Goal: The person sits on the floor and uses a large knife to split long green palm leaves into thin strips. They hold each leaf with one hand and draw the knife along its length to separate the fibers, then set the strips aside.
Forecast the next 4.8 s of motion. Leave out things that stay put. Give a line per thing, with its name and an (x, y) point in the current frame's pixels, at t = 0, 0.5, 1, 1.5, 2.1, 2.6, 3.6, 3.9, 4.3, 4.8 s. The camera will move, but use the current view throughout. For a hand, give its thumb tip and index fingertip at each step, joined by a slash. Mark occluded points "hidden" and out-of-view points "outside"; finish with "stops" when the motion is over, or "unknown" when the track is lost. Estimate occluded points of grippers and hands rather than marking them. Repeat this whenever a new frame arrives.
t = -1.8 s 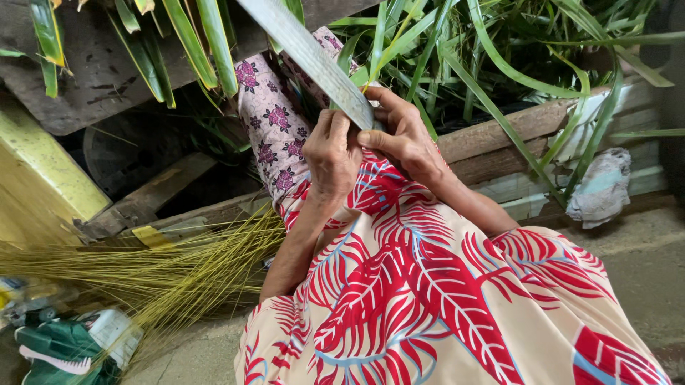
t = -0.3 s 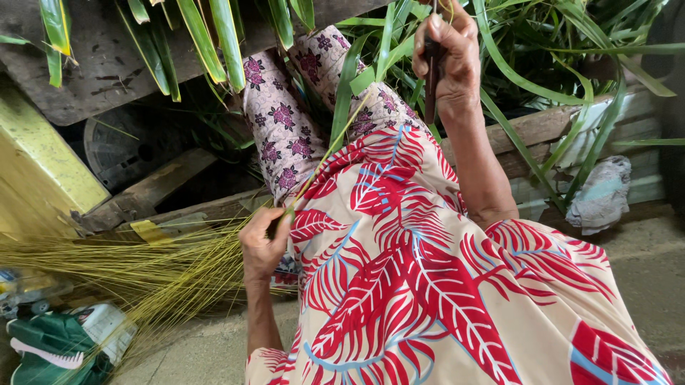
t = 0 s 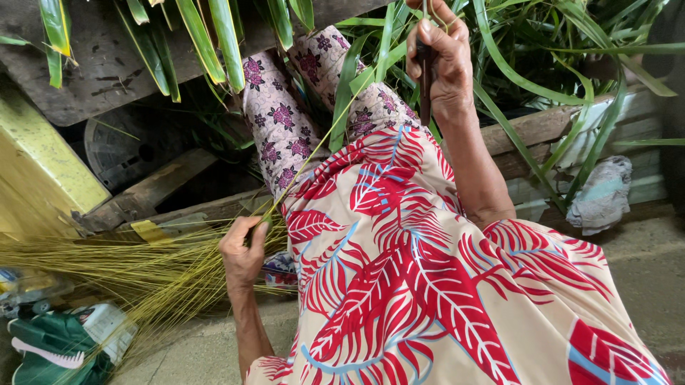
large knife with dark handle: (425, 21) (443, 23) (472, 17) (465, 23) (275, 97) (349, 60) (407, 23) (418, 23) (339, 71) (386, 48)
palm leaflet with thin yellow midrib: (340, 115) (325, 124) (310, 133) (258, 134) (354, 108) (358, 110) (356, 128) (354, 124) (354, 110) (352, 120)
left hand: (266, 224)/(266, 221) (224, 251)/(224, 245) (189, 269)/(186, 263) (233, 227)/(232, 218) (333, 133)/(342, 145) (336, 156)/(339, 160) (305, 223)/(309, 227) (295, 219)/(300, 221) (316, 178)/(321, 176) (311, 200)/(316, 199)
right hand: (419, 24)/(410, 2) (439, 1)/(443, 0) outside (453, 45)/(464, 8) (343, 167)/(333, 116) (364, 115)/(362, 89) (399, 46)/(392, 16) (406, 47)/(400, 15) (365, 129)/(359, 93) (384, 83)/(374, 55)

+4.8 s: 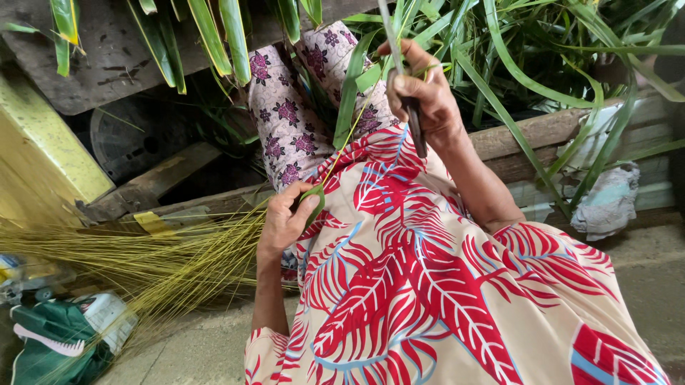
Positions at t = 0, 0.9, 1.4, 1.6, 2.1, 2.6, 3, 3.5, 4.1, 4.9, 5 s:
large knife with dark handle: (395, 48) (469, 35) (401, 58) (328, 86) (385, 45) (349, 47) (393, 42) (424, 40) (366, 51) (406, 23) (407, 24)
palm leaflet with thin yellow midrib: (359, 120) (322, 138) (235, 134) (273, 133) (336, 113) (350, 108) (355, 118) (356, 111) (356, 119) (257, 166) (244, 192)
left hand: (315, 198)/(320, 198) (244, 247)/(253, 247) (310, 120)/(297, 112) (346, 103)/(341, 95) (350, 118)/(346, 103) (358, 117)/(367, 123) (353, 122)/(361, 131) (354, 120)/(366, 125) (357, 124)/(364, 129) (252, 186)/(259, 180) (240, 207)/(245, 204)
right hand: (392, 84)/(383, 55) (467, 6)/(466, 25) (409, 131)/(420, 93) (374, 155)/(372, 108) (392, 109)/(396, 85) (388, 120)/(390, 106) (406, 104)/(414, 90) (419, 120)/(413, 82) (419, 103)/(403, 87) (395, 35)/(399, 19) (397, 35)/(403, 20)

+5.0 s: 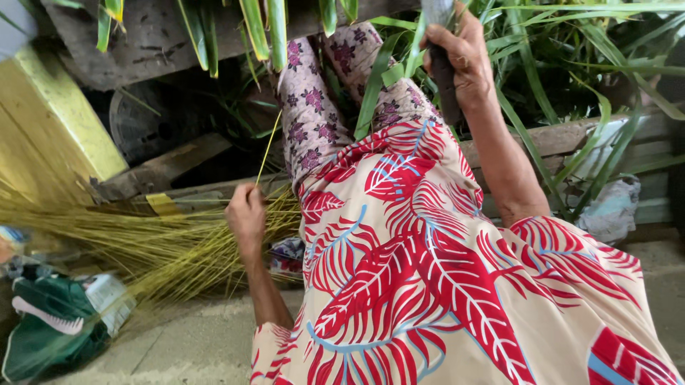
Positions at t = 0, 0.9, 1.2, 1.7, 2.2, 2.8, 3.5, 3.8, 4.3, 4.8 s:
large knife with dark handle: (438, 19) (441, 36) (443, 29) (500, 37) (542, 46) (475, 33) (414, 46) (413, 43) (414, 44) (419, 48)
palm leaflet with thin yellow midrib: (260, 176) (212, 244) hidden hidden hidden hidden hidden hidden hidden hidden
loose green palm leaf strip: (372, 89) (372, 89) (372, 89) (372, 89) (394, 80) (492, 69) hidden hidden hidden hidden
left hand: (255, 190)/(259, 188) (221, 227)/(223, 224) (276, 178)/(258, 160) (422, 59)/(419, 9) (447, 52)/(450, 62) (433, 77)/(432, 43) outside outside outside (354, 19)/(353, 5)
right hand: (428, 28)/(434, 16) (431, 42)/(433, 37) (433, 47)/(442, 42) (487, 73)/(497, 75) (520, 96)/(526, 94) (462, 94)/(469, 89) (413, 99)/(433, 70) (412, 97)/(432, 68) (411, 92)/(427, 69) (419, 92)/(424, 81)

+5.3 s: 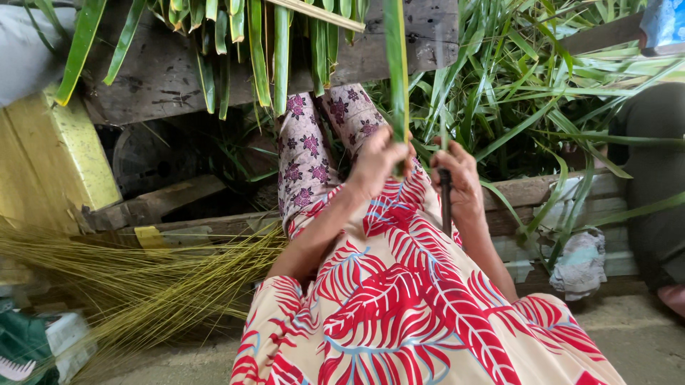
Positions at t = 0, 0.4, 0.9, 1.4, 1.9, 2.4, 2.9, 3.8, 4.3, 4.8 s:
large knife with dark handle: (443, 123) (466, 122) (353, 137) (316, 114) (324, 116) (342, 83) (398, 75) (402, 55) (429, 60) (462, 79)
long green palm leaflet: (397, 59) (413, 65) (359, 74) (321, 75) (331, 64) (359, 73) (401, 114) (360, 153) (389, 152) (333, 115)
left hand: (406, 146)/(410, 136) (393, 150)/(393, 146) (352, 146)/(349, 144) (333, 140)/(333, 138) (340, 142)/(345, 141) (350, 156)/(357, 148) (349, 196)/(356, 188) (313, 270)/(322, 250) (258, 252)/(262, 248) (246, 202)/(250, 203)
right hand: (436, 153)/(434, 138) (455, 161)/(450, 131) (382, 175)/(380, 153) (348, 148)/(341, 138) (356, 164)/(350, 153) (367, 144)/(364, 111) (417, 95)/(384, 65) (409, 35)/(396, 44) (438, 42)/(432, 45) (467, 61)/(465, 57)

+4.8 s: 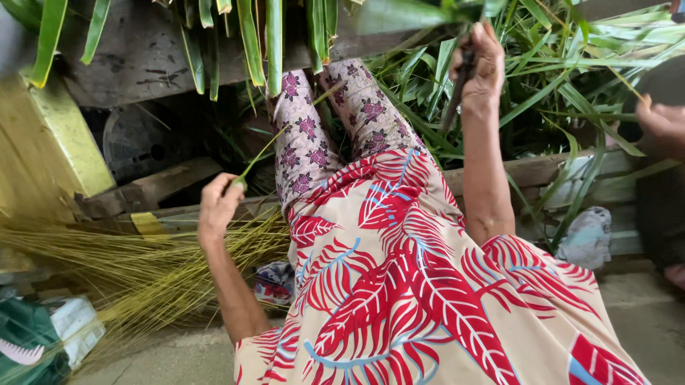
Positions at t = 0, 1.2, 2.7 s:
large knife with dark handle: (471, 48) (474, 27) (495, 112)
long green palm leaflet: (332, 91) (358, 65) (220, 110)
left hand: (244, 185)/(247, 185) (265, 173)/(267, 179) (221, 99)/(225, 102)
right hand: (478, 26)/(475, 23) (477, 31)/(471, 8) (485, 95)/(497, 88)

